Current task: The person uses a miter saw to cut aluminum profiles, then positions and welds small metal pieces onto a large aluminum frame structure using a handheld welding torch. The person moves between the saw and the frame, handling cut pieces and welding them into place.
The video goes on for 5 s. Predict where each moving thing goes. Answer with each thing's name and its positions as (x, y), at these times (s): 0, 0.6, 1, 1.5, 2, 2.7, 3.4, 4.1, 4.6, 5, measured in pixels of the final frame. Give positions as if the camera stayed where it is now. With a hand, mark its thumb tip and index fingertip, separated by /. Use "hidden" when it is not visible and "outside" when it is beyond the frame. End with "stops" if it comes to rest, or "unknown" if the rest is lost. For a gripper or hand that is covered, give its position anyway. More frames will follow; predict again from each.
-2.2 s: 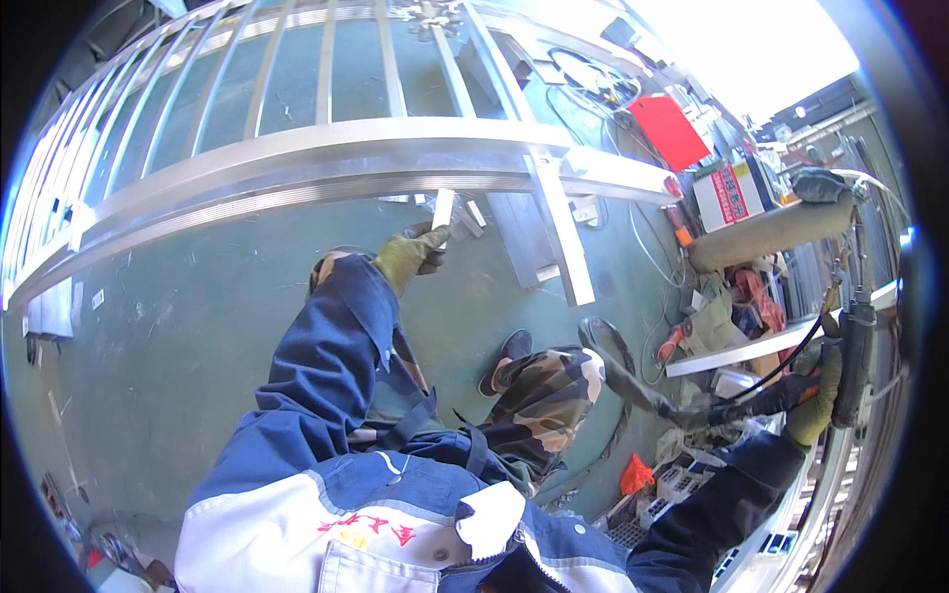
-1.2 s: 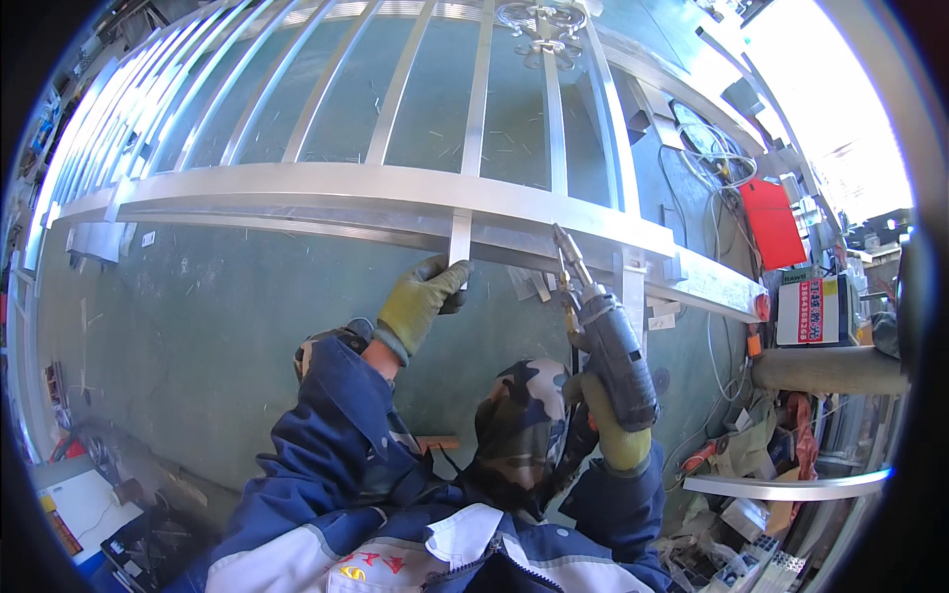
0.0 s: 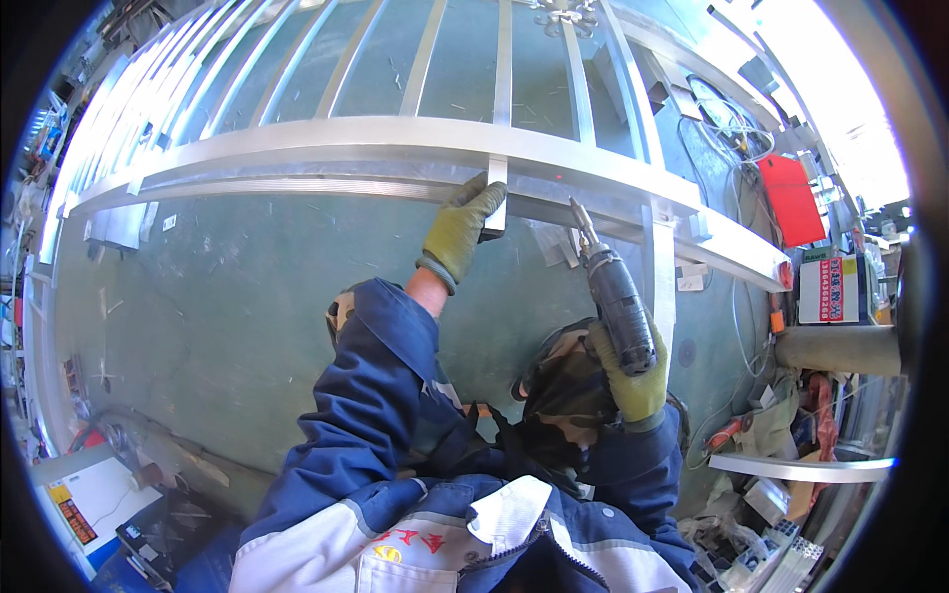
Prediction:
handheld welding torch with cable: (617, 304) (615, 303) (617, 304) (612, 303) (612, 303) (611, 303) (613, 303) (690, 298) (641, 247) (629, 244)
right hand: (593, 334)/(611, 301) (591, 333)/(613, 299) (592, 333)/(612, 299) (589, 331)/(611, 295) (588, 333)/(612, 296) (588, 331)/(610, 295) (589, 331)/(611, 295) (658, 331)/(668, 305) (642, 294)/(648, 218) (629, 283)/(626, 216)

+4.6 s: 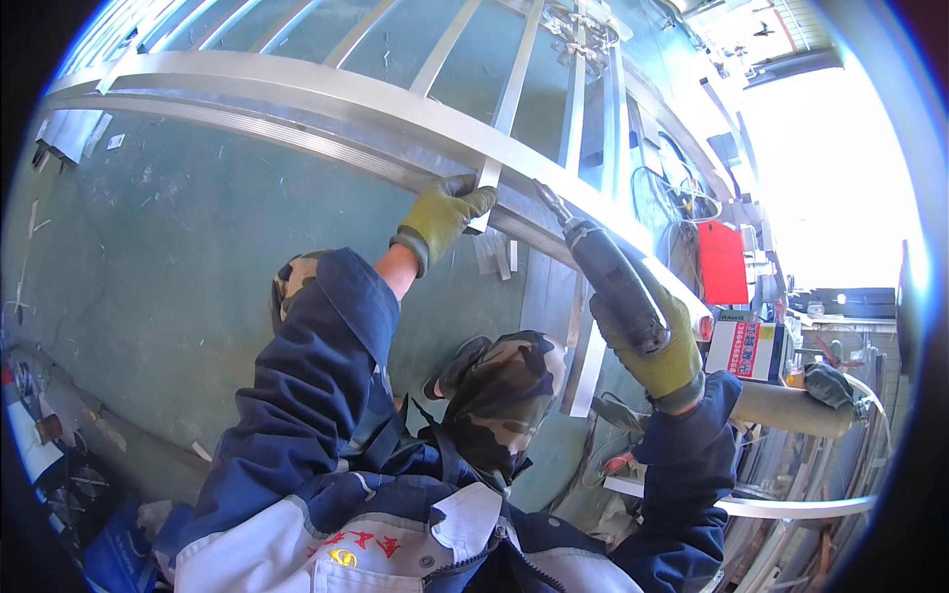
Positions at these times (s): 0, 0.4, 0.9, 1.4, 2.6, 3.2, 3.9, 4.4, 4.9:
handheld welding torch with cable: (611, 279) (603, 274) (594, 272) (591, 269) (570, 247) (568, 248) (564, 254) (570, 254) (578, 261)
right hand: (602, 319)/(624, 256) (594, 308)/(607, 250) (586, 312)/(604, 256) (581, 316)/(610, 256) (565, 292)/(582, 231) (567, 291)/(581, 232) (567, 288)/(571, 230) (576, 291)/(581, 233) (580, 291)/(586, 238)

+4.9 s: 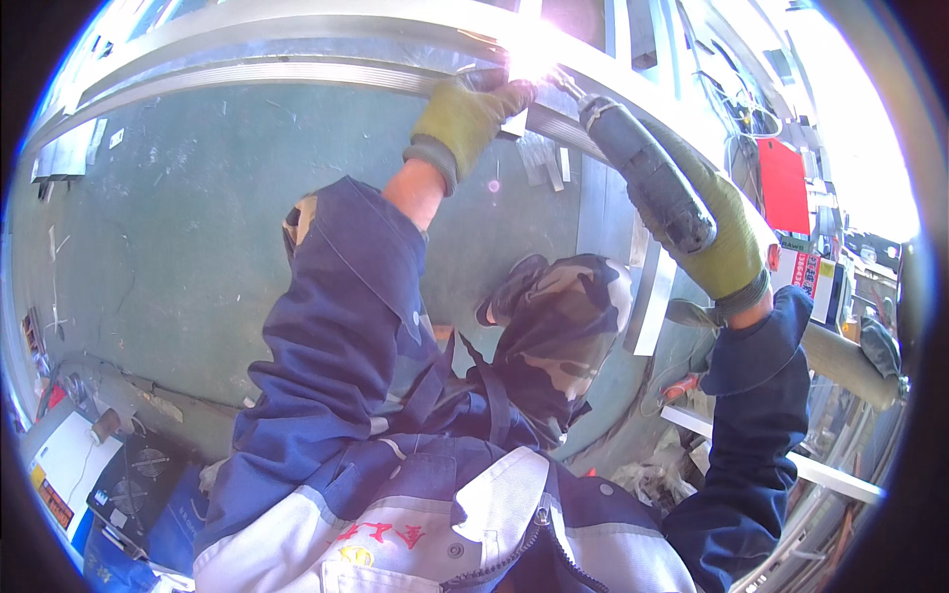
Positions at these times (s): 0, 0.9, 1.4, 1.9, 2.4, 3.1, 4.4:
handheld welding torch with cable: (645, 170) (713, 304) (665, 250) (720, 246) (844, 134) hidden (378, 25)
short aluminum tube piece: (516, 96) (520, 89) (509, 93) (510, 97) (492, 117) (503, 97) (483, 109)
left hand: (533, 87)/(506, 81) (516, 98)/(507, 125) (510, 103)/(506, 130) (491, 153)/(492, 178) (482, 165)/(482, 192) (522, 135)/(516, 173) (533, 100)/(547, 125)
right hand: (649, 208)/(653, 141) (677, 332)/(663, 326) (639, 291)/(644, 252) (702, 277)/(686, 295) (845, 179)/(824, 132) unknown

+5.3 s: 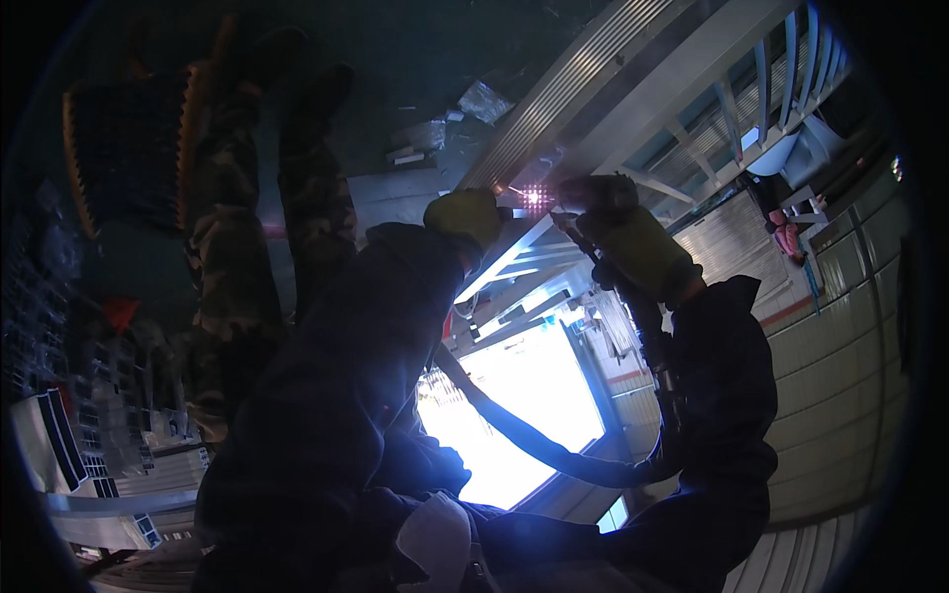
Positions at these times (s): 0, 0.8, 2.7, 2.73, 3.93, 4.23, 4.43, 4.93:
handheld welding torch with cable: (593, 194) (594, 201) (574, 363) (566, 365) (502, 320) (502, 316) (498, 309) (497, 305)
left hand: (507, 208)/(484, 206) (509, 211)/(483, 207) (405, 534)/(407, 519) (403, 535)/(403, 519) (492, 529)/(461, 525) (488, 530)/(455, 532) (489, 531)/(456, 534) (477, 540)/(444, 533)
right hand: (582, 227)/(586, 228) (586, 230)/(583, 223) (552, 370)/(564, 350) (540, 366)/(552, 347) (465, 263)/(471, 252) (466, 255)/(475, 251) (462, 249)/(473, 236) (463, 248)/(477, 239)

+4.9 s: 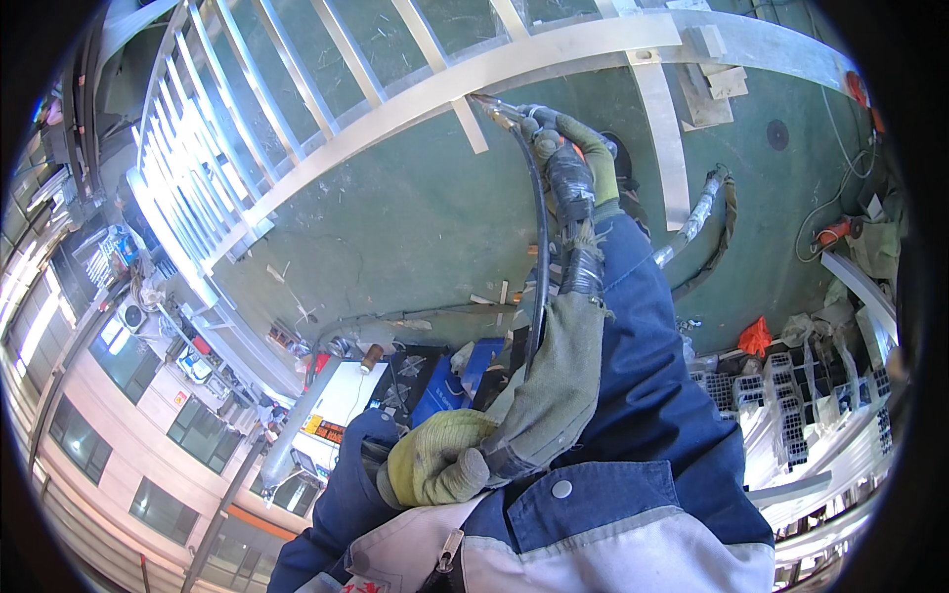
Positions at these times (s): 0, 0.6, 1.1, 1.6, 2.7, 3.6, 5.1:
handheld welding torch with cable: (546, 133) (548, 133) (549, 134) (549, 134) (386, 126) (208, 236) (172, 347)
left hand: (488, 460)/(499, 441) (486, 466)/(494, 443) (494, 478)/(501, 460) (501, 490)/(515, 465) (391, 517)/(512, 451) (377, 458)/(412, 411) (207, 378)/(203, 361)
right hand: (557, 126)/(540, 115) (559, 122)/(538, 113) (555, 128)/(538, 115) (561, 116)/(542, 116) (399, 116)/(388, 137) (434, 300)/(440, 276) (184, 357)/(185, 335)

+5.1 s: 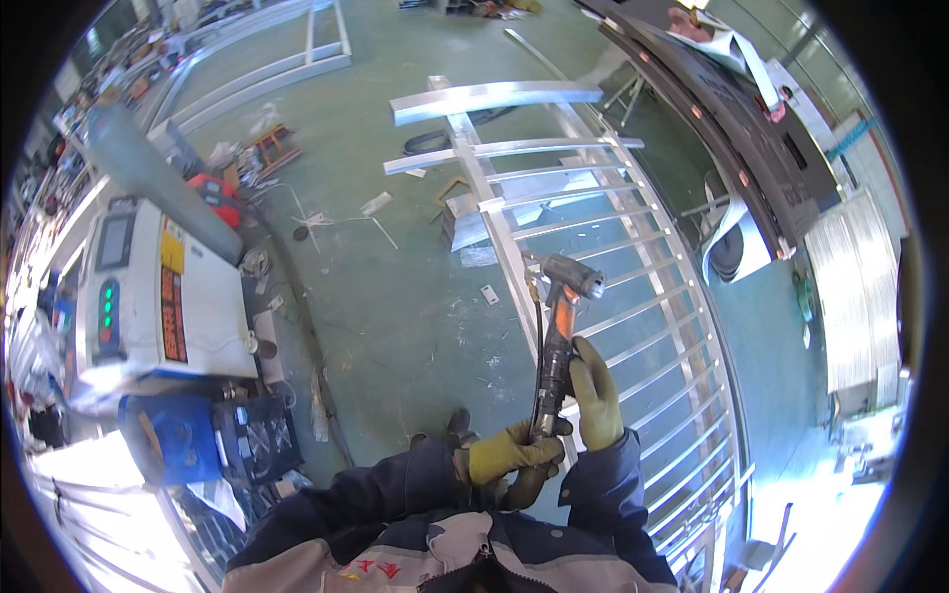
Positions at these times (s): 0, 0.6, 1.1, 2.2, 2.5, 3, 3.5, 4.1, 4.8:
handheld welding torch with cable: (569, 279) (546, 209) (576, 265) (568, 253) (565, 233) (569, 235) (568, 236) (565, 229) (559, 228)
short aluminum tube piece: (534, 271) (534, 271) (534, 271) (477, 205) (476, 214) (479, 225) (478, 225) (477, 221) (471, 212)
left hand: (558, 445)/(570, 434) (513, 336)/(521, 343) (441, 267)/(451, 270) (463, 235)/(464, 241) (473, 233)/(474, 240) (478, 235)/(485, 242) (479, 237)/(487, 243) (476, 231)/(477, 239) (474, 229)/(478, 237)
right hand: (579, 367)/(577, 347) (528, 237)/(517, 248) (530, 275)/(537, 285) (523, 257)/(538, 266) (525, 244)/(538, 255) (530, 247)/(544, 260) (530, 247)/(545, 257) (529, 244)/(537, 251) (521, 240)/(531, 250)

